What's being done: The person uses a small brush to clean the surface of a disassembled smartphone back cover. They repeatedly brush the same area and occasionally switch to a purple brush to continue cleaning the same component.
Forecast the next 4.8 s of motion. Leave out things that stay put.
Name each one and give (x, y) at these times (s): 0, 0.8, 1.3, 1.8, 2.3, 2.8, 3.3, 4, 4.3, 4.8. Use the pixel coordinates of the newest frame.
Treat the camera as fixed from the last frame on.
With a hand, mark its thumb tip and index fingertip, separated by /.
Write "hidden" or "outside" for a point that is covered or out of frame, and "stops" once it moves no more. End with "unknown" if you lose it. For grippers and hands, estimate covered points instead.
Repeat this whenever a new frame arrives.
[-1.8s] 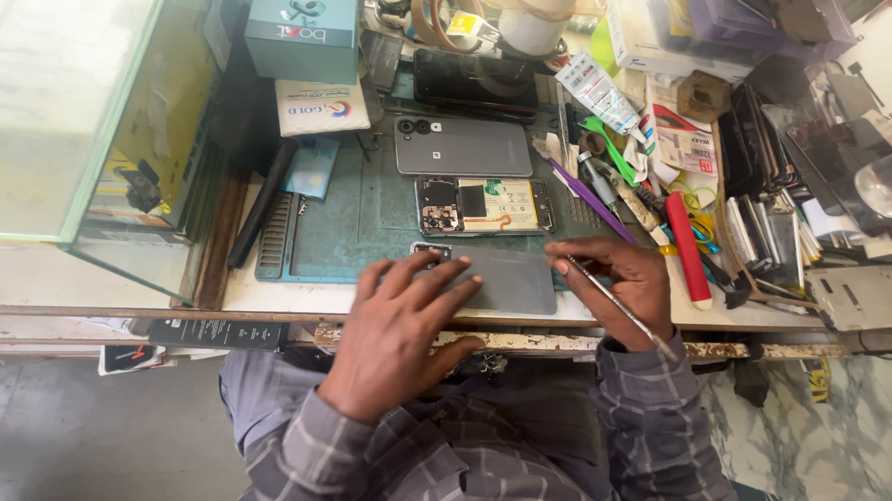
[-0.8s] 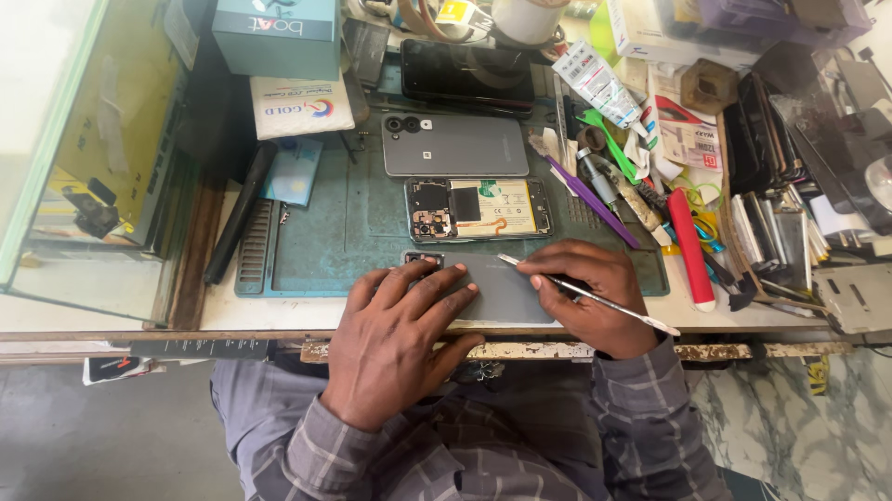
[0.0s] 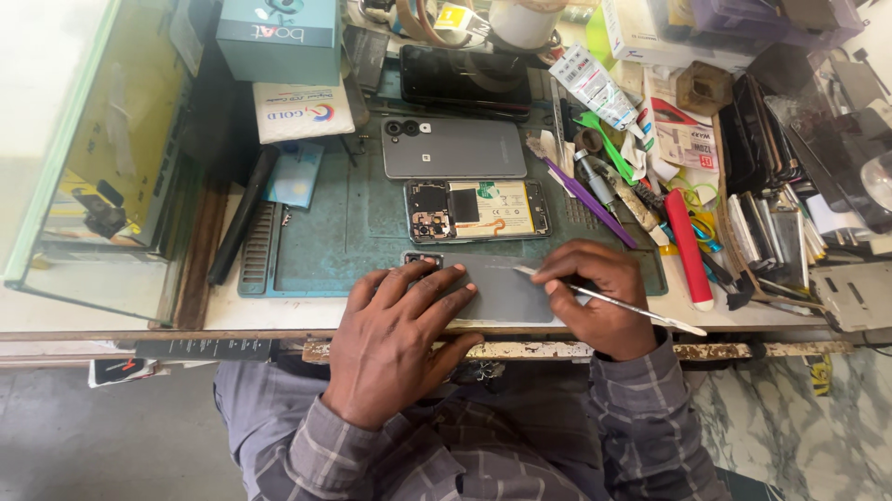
thin metal scraper tool: (608, 299) (617, 289) (606, 286) (592, 286) (615, 287) (593, 288) (580, 290) (632, 271) (644, 257) (687, 338)
purple toothbrush: (584, 198) (584, 198) (584, 198) (584, 198) (584, 198) (584, 198) (584, 198) (584, 196) (599, 186) (593, 279)
right hand: (549, 284)/(538, 278) (554, 278)/(548, 280) (548, 282)/(541, 277) (540, 281)/(530, 275) (547, 273)/(541, 272) (543, 281)/(533, 276) (530, 281)/(522, 275) (594, 220)/(599, 204) (610, 209)/(619, 200) (621, 289)/(610, 277)

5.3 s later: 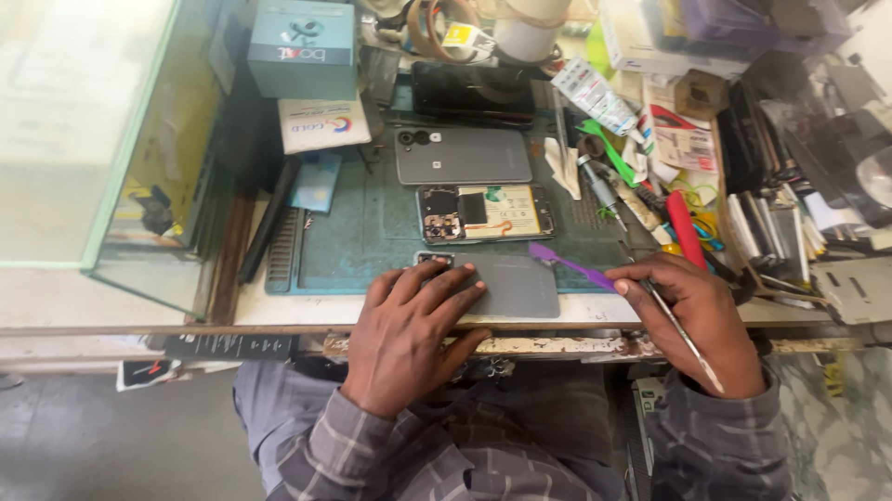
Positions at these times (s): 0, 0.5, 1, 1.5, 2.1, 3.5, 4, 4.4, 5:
thin metal scraper tool: (675, 321) (642, 323) (667, 321) (674, 320) (660, 278) (623, 236) (620, 234) (627, 236) (623, 242)
purple toothbrush: (591, 276) (568, 276) (588, 280) (600, 271) (610, 217) stops
right hand: (620, 284)/(611, 274) (598, 289)/(594, 277) (619, 293)/(612, 282) (629, 280)/(624, 267) (659, 226)/(655, 205) (571, 250)/(561, 253) stops

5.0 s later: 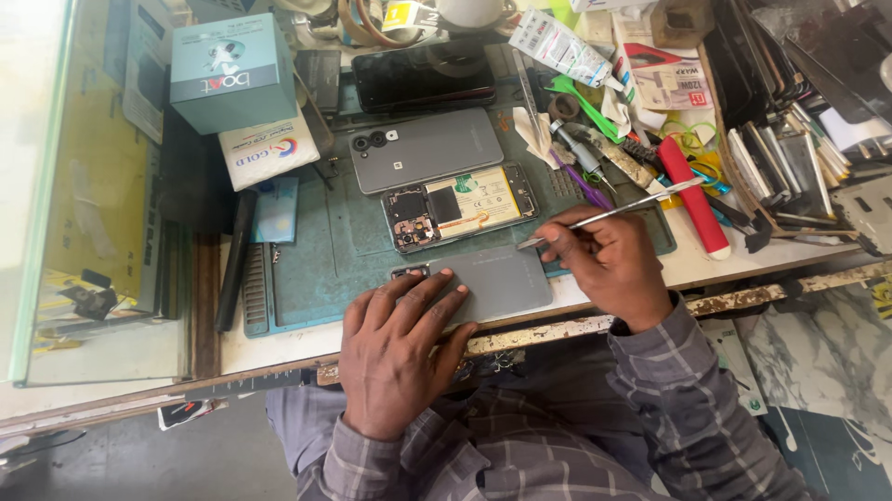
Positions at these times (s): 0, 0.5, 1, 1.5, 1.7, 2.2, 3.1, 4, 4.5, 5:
thin metal scraper tool: (609, 214) (609, 223) (610, 224) (632, 232) (616, 254) (634, 302) (601, 305) (648, 295) (670, 320) (670, 302)
purple toothbrush: (588, 192) (588, 192) (588, 192) (588, 192) (594, 200) (553, 282) (537, 257) (581, 274) (586, 292) (595, 260)
right hand: (548, 235)/(541, 235) (544, 242)/(535, 238) (543, 237)/(536, 236) (583, 221)/(573, 207) (582, 232)/(603, 214) (581, 290)/(573, 267) (546, 261)/(545, 245) (602, 277)/(595, 266) (604, 299)/(601, 286) (609, 269)/(606, 254)

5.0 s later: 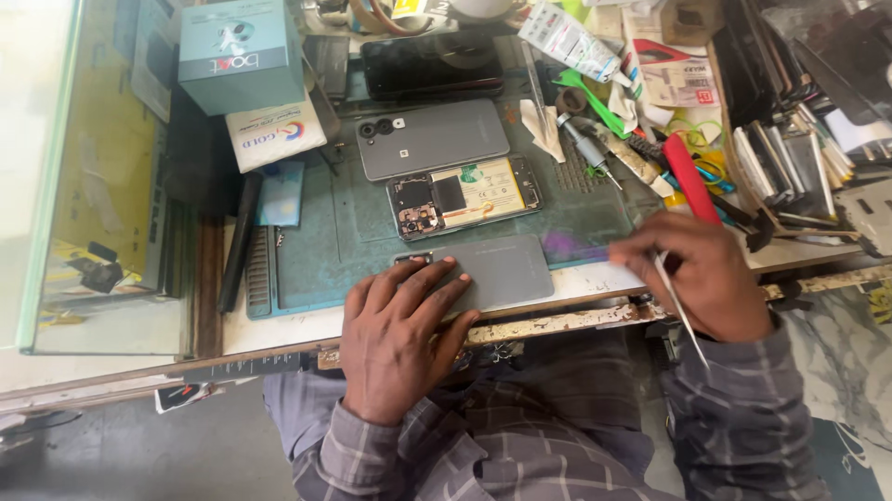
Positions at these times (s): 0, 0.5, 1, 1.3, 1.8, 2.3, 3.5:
thin metal scraper tool: (673, 295) (647, 354) (642, 315) (616, 333) (582, 305) (566, 343) (693, 295)
purple toothbrush: (599, 252) (560, 340) (570, 283) (539, 300) (527, 270) (492, 320) (611, 240)
left hand: (473, 314)/(463, 277) (471, 314)/(459, 279) (470, 315)/(458, 278) (474, 320)/(457, 276) (477, 318)/(438, 241) (471, 330)/(434, 238) (473, 317)/(453, 274)
right hand: (613, 261)/(610, 246) (579, 346)/(575, 335) (589, 297)/(586, 283) (555, 313)/(553, 298) (540, 280)/(541, 263) (515, 328)/(514, 310) (633, 249)/(630, 240)

